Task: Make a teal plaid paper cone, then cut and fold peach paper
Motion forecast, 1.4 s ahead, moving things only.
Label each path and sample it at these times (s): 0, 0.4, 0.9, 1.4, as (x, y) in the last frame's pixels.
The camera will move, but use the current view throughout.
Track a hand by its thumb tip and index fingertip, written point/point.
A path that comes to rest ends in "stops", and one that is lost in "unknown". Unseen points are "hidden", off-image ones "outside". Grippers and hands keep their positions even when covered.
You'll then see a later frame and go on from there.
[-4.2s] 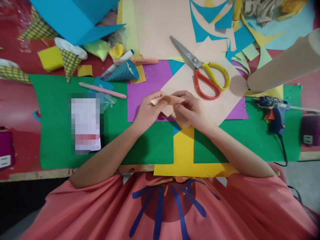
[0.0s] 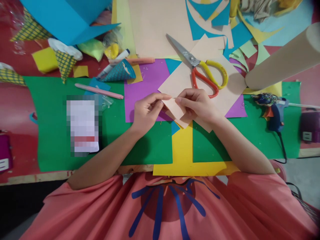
right hand: (175, 99)/(178, 105) (179, 91)/(178, 100) (176, 97)/(180, 103) (174, 101)/(177, 104)

